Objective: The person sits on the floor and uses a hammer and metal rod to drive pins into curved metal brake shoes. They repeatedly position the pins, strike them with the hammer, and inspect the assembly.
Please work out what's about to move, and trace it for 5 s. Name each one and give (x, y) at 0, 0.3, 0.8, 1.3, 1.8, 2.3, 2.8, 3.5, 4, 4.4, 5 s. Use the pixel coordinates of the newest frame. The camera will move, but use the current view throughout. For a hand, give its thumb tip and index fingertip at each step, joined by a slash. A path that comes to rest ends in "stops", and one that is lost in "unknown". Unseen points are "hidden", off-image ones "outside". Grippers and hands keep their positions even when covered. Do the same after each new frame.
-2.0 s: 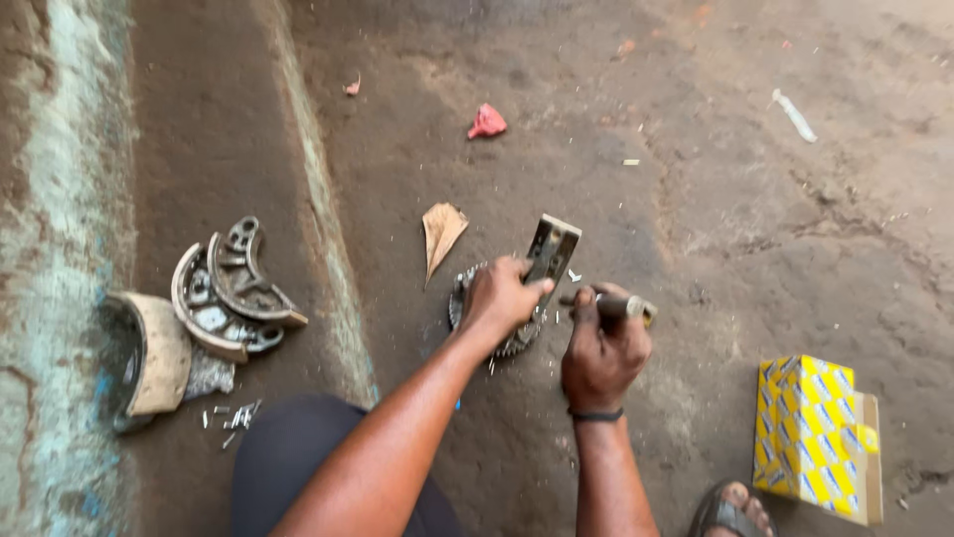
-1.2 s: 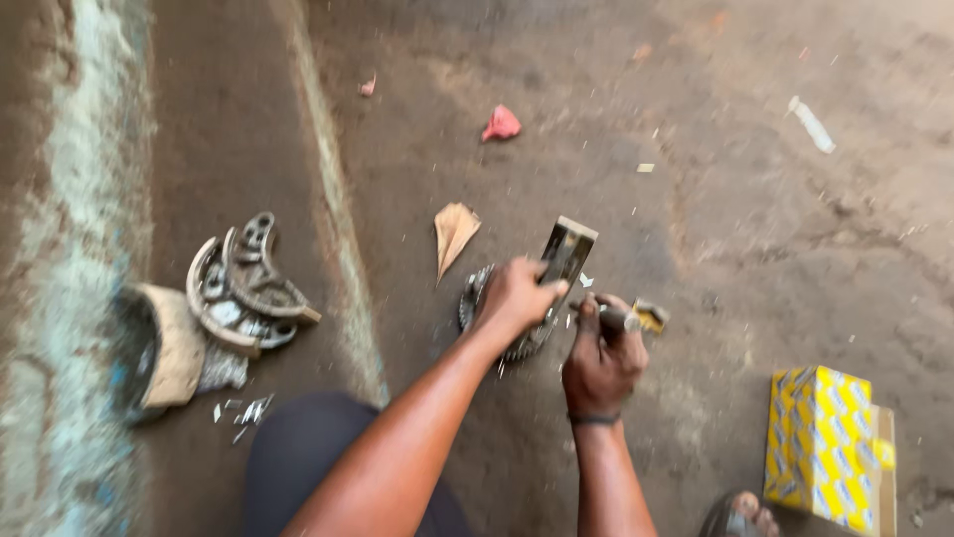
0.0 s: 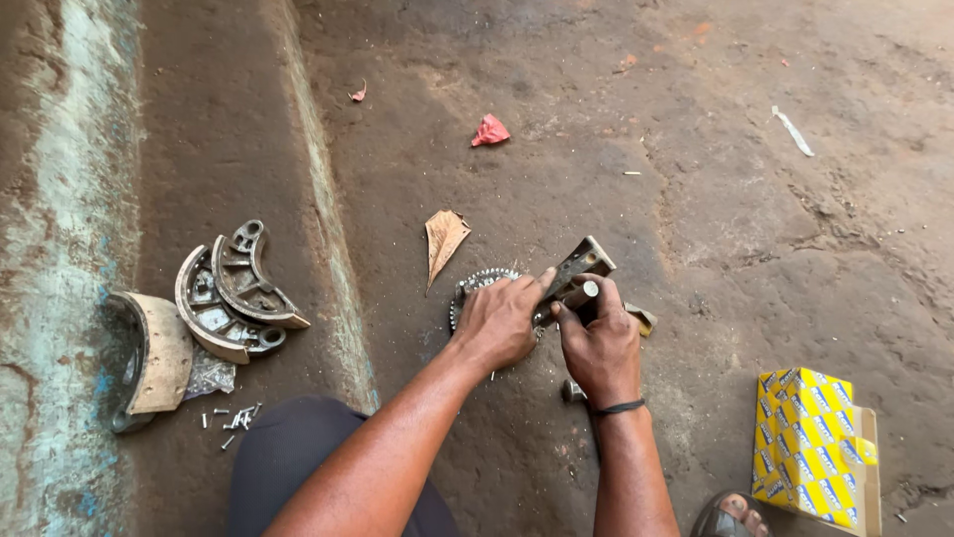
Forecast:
metal punch rod: (574, 300) (561, 296) (550, 288) (551, 282) (552, 290) (557, 280) (536, 259) (550, 274) (554, 278) (539, 273) (547, 286)
steel hammer: (574, 392) (574, 392) (589, 393) (614, 357) (556, 308) (536, 321) (637, 274) (587, 293) (737, 126) (603, 293) (575, 300)
left hand: (521, 313)/(549, 266) (535, 320)/(556, 285) (553, 314)/(542, 302) (554, 310)/(541, 292) (555, 305)/(548, 292) (556, 308)/(550, 288) (548, 287)/(534, 263) (558, 299)/(541, 284) (559, 301)/(546, 284) (553, 300)/(544, 271) (558, 301)/(543, 285)
right hand: (559, 302)/(576, 281) (548, 305)/(562, 295) (606, 370)/(624, 367) (604, 372)/(616, 379) (594, 290)/(615, 265) (601, 270)/(611, 239) (633, 280)/(654, 255) (597, 291)/(611, 260) (679, 218)/(698, 174) (613, 287)/(628, 258) (592, 298)/(604, 266)

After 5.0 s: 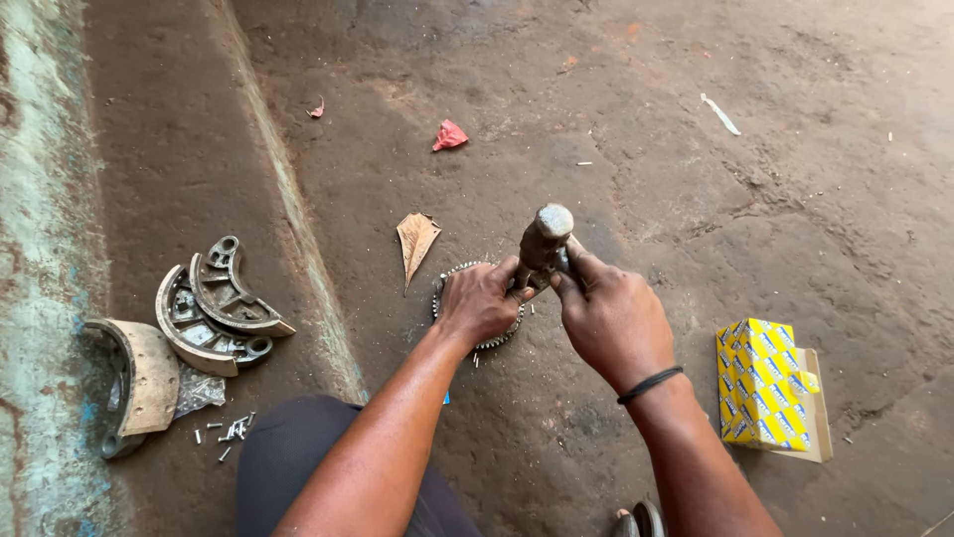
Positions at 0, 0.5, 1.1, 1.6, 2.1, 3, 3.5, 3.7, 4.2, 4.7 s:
curved brake shoe with tan lining: (540, 277) (545, 269) (544, 266) (547, 272) (543, 285) (542, 278) (549, 269) (545, 282) (518, 274) (492, 250)
metal punch rod: (520, 276) (528, 268) (518, 263) (523, 270) (525, 282) (522, 275) (527, 272) (525, 271) (485, 261) (445, 253)
steel hammer: (547, 239) (567, 215) (595, 198) (558, 216) (568, 241) (555, 232) (660, 138) (573, 246) (601, 346) (600, 346)
left hand: (532, 288)/(517, 275) (535, 291)/(520, 271) (530, 288)/(512, 271) (533, 291)/(516, 279) (532, 294)/(523, 275) (534, 293)/(514, 283) (533, 297)/(517, 281) (532, 297)/(520, 276) (510, 283)/(492, 283) (466, 250)/(469, 257)
right hand: (563, 276)/(571, 247) (584, 253)/(582, 225) (597, 247)/(614, 214) (573, 256)/(581, 222) (578, 277)/(582, 248) (564, 269)/(572, 234) (622, 225)/(636, 181) (578, 283)/(591, 256) (597, 382)/(605, 365) (478, 376)/(475, 371)

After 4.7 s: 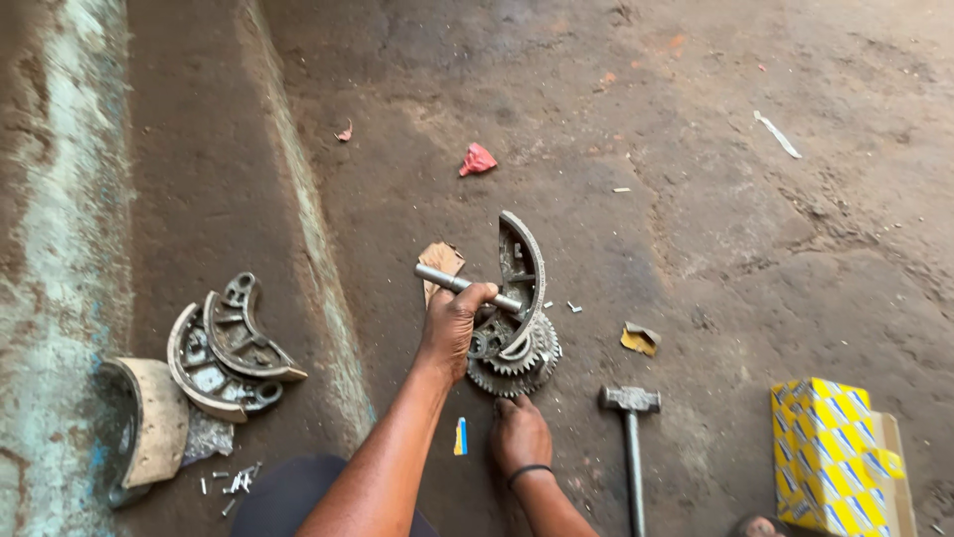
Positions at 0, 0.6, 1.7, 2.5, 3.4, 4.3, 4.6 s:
curved brake shoe with tan lining: (517, 286) (497, 279) (504, 275) (498, 269) (500, 279) (495, 272) (496, 268)
metal punch rod: (467, 288) (465, 283) (454, 282) (445, 276) (447, 284) (441, 279) (441, 272)
small metal rivet pin: hidden hidden hidden hidden (536, 295) (511, 313) (512, 315)
left hand: (489, 286)/(492, 293) (460, 271)/(476, 277) (472, 274)/(486, 284) (465, 269)/(469, 275) (464, 269)/(493, 268) (458, 263)/(484, 262) (455, 262)/(472, 265)
right hand: (500, 411)/(497, 405) (555, 330)/(559, 329) (519, 324)/(523, 324) (513, 319)/(508, 316) (555, 297)/(542, 297) (519, 321)/(516, 312) (517, 322)/(517, 316)

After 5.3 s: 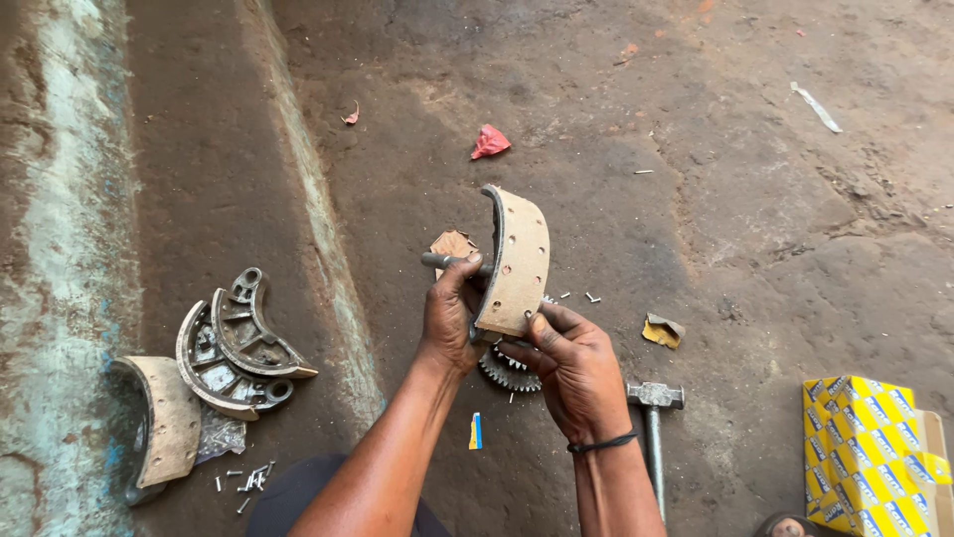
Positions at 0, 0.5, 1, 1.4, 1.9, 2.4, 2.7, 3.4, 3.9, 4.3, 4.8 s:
curved brake shoe with tan lining: (513, 264) (512, 260) (479, 284) (468, 285) (473, 277) (471, 278) (463, 276) (471, 281) (505, 312) (533, 350) (517, 350)
small metal rivet pin: (529, 315) (528, 312) (515, 332) hidden hidden hidden hidden hidden hidden hidden hidden
left hand: (472, 258)/(489, 260) (470, 257)/(491, 261) (457, 256)/(489, 260) (441, 253)/(468, 260) (439, 252)/(468, 249) (440, 247)/(468, 248) (435, 246)/(458, 249) (441, 252)/(466, 251) (482, 269)/(513, 274) (527, 310)/(550, 317) (504, 306)/(530, 314)
right hand: (537, 315)/(519, 301) (534, 316)/(519, 300) (522, 332)/(519, 309) (517, 330)/(525, 327) (535, 324)/(530, 343) (535, 320)/(537, 327) (521, 337)/(534, 327) (523, 310)/(525, 335) (567, 304)/(555, 320) (553, 313)/(525, 316) (530, 304)/(510, 299)

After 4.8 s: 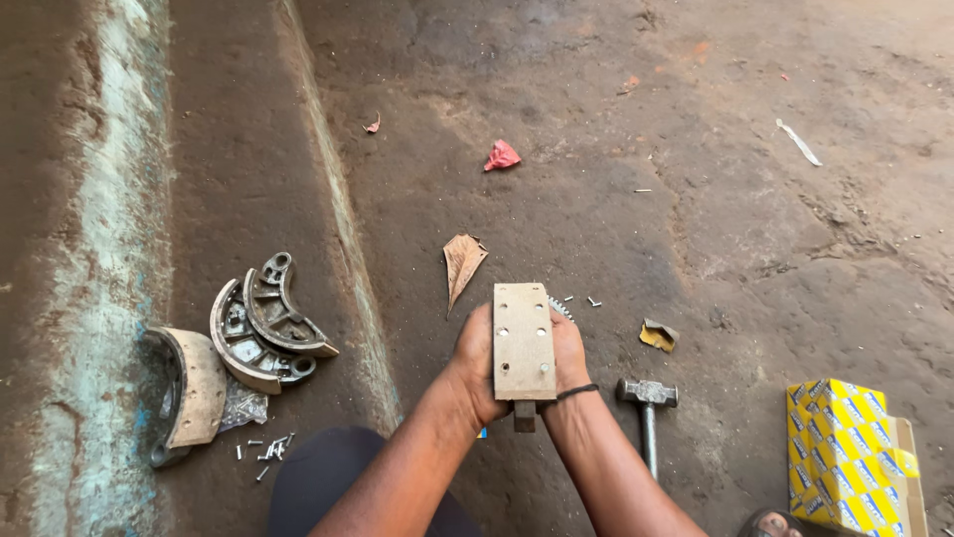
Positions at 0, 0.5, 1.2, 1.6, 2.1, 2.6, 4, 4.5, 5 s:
curved brake shoe with tan lining: (523, 346) (565, 389) (504, 303) (542, 320) (554, 334) (571, 357) (574, 337) stops
metal punch rod: hidden hidden (576, 305) (685, 298) (704, 418) (705, 388) (694, 375) (736, 402) (702, 390)
left hand: (515, 301)/(539, 309) (555, 330)/(590, 342) (475, 280)/(536, 274) (508, 286)/(566, 295) (569, 334)/(581, 338) (581, 353)/(584, 351) (574, 344)/(589, 351) (564, 319)/(586, 309) (568, 324)/(588, 325)
right hand: (535, 306)/(516, 300) (592, 328)/(584, 322) (608, 295)/(579, 269) (688, 293)/(677, 270) (686, 416)/(700, 389) (692, 382)/(706, 373) (680, 383)/(691, 371) (705, 382)/(721, 367) (719, 365)/(727, 354)

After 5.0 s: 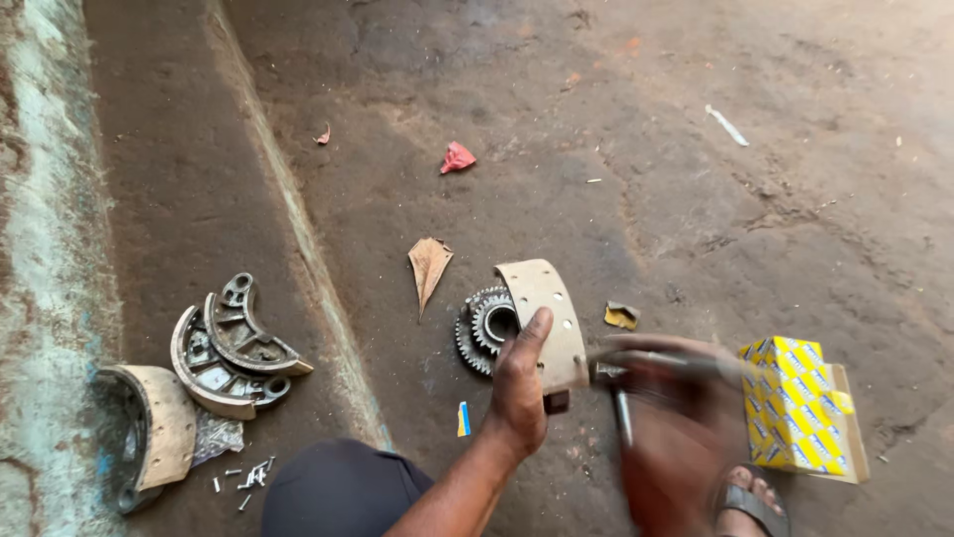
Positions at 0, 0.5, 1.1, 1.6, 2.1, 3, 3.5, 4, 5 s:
metal punch rod: (671, 362) (677, 361) (676, 348) (709, 361) (811, 400) (664, 381) (665, 370) (712, 393) (627, 369)
left hand: (539, 317)/(559, 316) (559, 327)/(577, 326) (482, 295)/(549, 304) (503, 301)/(559, 314) (503, 300)/(560, 312) (497, 295)/(566, 308) (497, 292)/(564, 307) (509, 294)/(567, 311) (511, 289)/(553, 307)
right hand: (683, 338)/(689, 327) (678, 353)/(674, 350) (674, 351)/(677, 333) (693, 346)/(695, 333) (724, 368)/(734, 347) (638, 376)/(651, 359) (639, 348)/(651, 335) (649, 369)/(665, 353) (623, 356)/(628, 347)

